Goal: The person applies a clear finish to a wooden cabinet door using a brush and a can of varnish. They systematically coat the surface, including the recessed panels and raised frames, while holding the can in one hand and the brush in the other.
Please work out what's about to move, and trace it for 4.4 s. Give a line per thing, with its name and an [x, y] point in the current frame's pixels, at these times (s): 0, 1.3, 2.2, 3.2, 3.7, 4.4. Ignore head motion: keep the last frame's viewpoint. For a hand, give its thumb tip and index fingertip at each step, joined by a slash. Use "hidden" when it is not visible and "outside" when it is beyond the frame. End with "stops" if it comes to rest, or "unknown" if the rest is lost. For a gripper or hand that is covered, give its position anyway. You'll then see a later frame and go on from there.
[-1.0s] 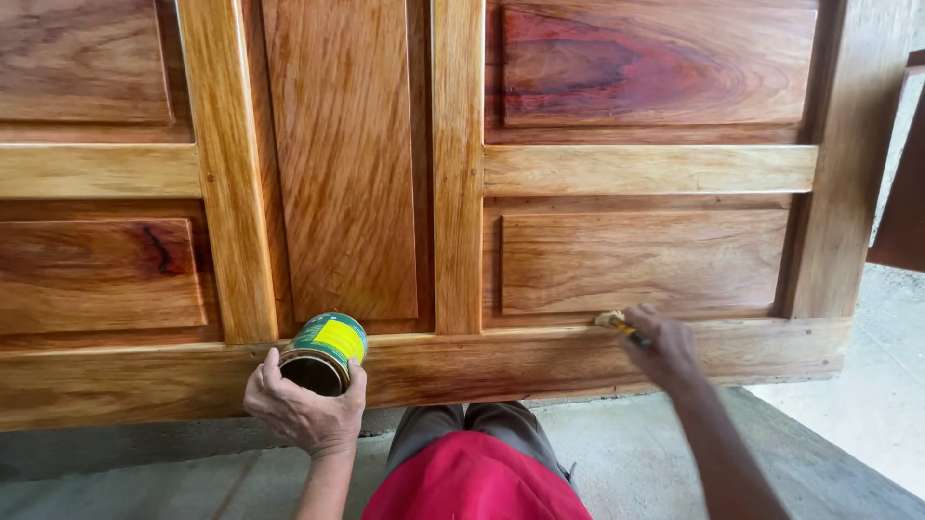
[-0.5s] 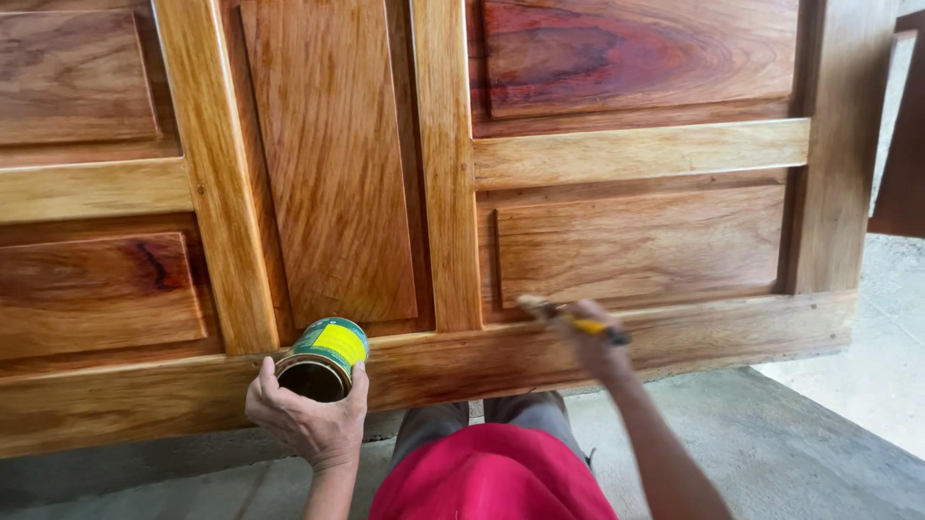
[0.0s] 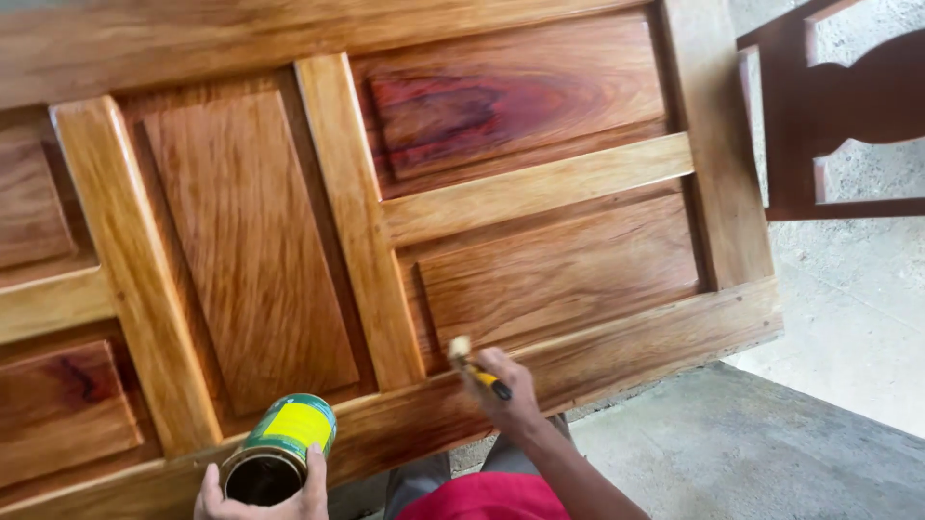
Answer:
green and yellow varnish can: [282, 451] [423, 360] [437, 338] stops
paintbrush with yellow and black handle: [478, 370] [742, 212] [745, 220] [728, 190] [621, 197] [556, 204]
left hand: [310, 446]/[212, 470] [427, 368]/[378, 370] [445, 343]/[394, 343] [455, 336]/[389, 348] stops
right hand: [478, 364]/[488, 363] [731, 205]/[742, 208] [725, 218]/[737, 220] [712, 198]/[724, 198] [607, 204]/[613, 204] [554, 206]/[554, 199]

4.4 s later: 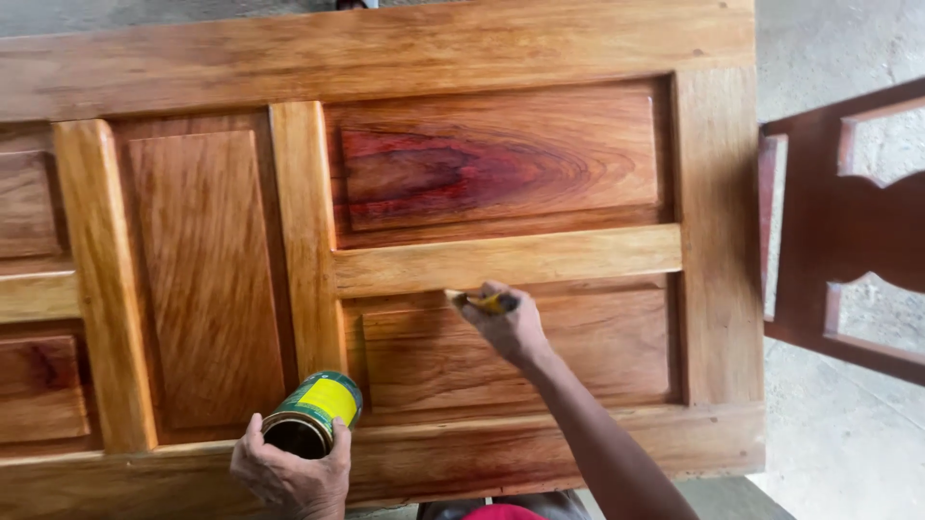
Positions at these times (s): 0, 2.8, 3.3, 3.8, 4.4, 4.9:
green and yellow varnish can: [311, 416] hidden hidden [339, 425] [301, 403] [300, 404]
paintbrush with yellow and black handle: [481, 302] [713, 132] [515, 72] [608, 57] [328, 66] [369, 35]
right hand: [478, 304]/[481, 297] [679, 151]/[694, 162] [509, 91]/[511, 75] [613, 68]/[619, 61] [329, 91]/[338, 79] [371, 66]/[389, 50]

